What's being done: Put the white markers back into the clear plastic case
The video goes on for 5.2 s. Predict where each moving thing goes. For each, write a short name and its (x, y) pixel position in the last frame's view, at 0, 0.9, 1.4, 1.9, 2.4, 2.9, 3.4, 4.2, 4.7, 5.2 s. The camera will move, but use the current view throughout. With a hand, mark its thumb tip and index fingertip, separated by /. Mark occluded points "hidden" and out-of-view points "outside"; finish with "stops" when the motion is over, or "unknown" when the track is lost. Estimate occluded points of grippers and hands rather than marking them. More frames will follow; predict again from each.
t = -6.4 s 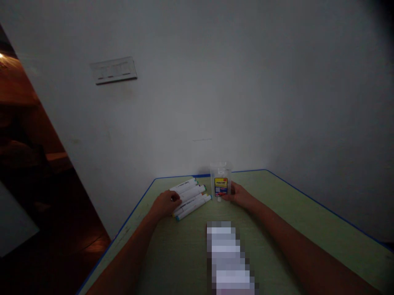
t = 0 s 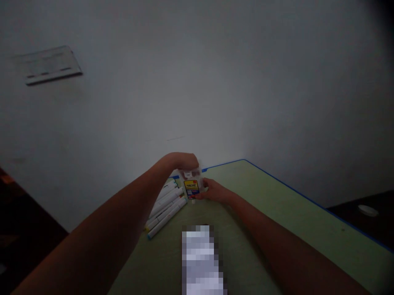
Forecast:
clear plastic case with yellow label: (192, 183) (196, 169) (188, 179) (202, 174) (198, 179) stops
left hand: (196, 170)/(193, 174) (183, 176)/(185, 173) (172, 200)/(175, 195) (168, 206)/(170, 202) (171, 205)/(174, 200) (176, 215)/(178, 199) (167, 205)/(168, 198) (166, 206)/(168, 202) (163, 207)/(163, 207) (165, 209)/(162, 208)
right hand: (195, 199)/(195, 186) (213, 173)/(204, 158) (206, 180)/(193, 166) (200, 185)/(204, 175) (196, 190)/(200, 179) stops

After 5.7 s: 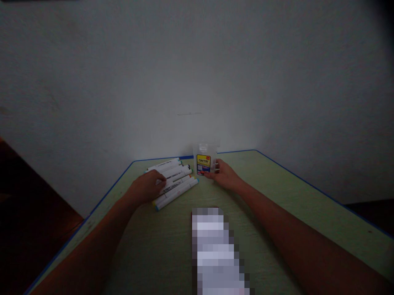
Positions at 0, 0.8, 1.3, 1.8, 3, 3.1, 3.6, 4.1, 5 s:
white marker with dark tip: hidden (175, 178) (175, 178) (177, 178) (177, 179) (176, 178) (164, 176) (163, 175) (172, 175)
left hand: (164, 182)/(165, 182) (160, 189)/(163, 184) (164, 184)/(166, 183) (168, 185)/(168, 184) (168, 188)/(168, 187) (168, 186)/(169, 184) (166, 176)/(168, 155) (163, 167)/(164, 154) (172, 180)/(172, 176)

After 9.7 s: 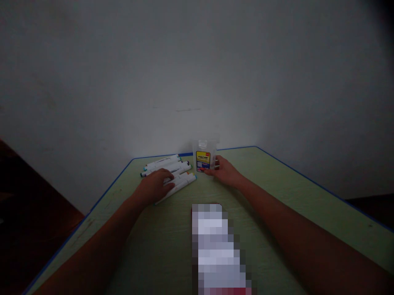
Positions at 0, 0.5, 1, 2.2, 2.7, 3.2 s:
left hand: (174, 183)/(174, 179) (173, 183)/(173, 179) (206, 228)/(195, 198) (174, 175)/(175, 175) (221, 232)/(210, 255) (199, 194)/(196, 189)

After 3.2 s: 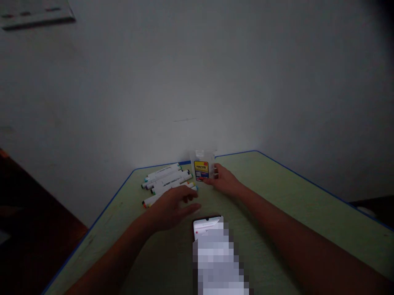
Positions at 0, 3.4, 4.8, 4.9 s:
left hand: (199, 207)/(197, 201) (185, 196)/(185, 196) (177, 197)/(176, 190) (177, 197)/(176, 190)

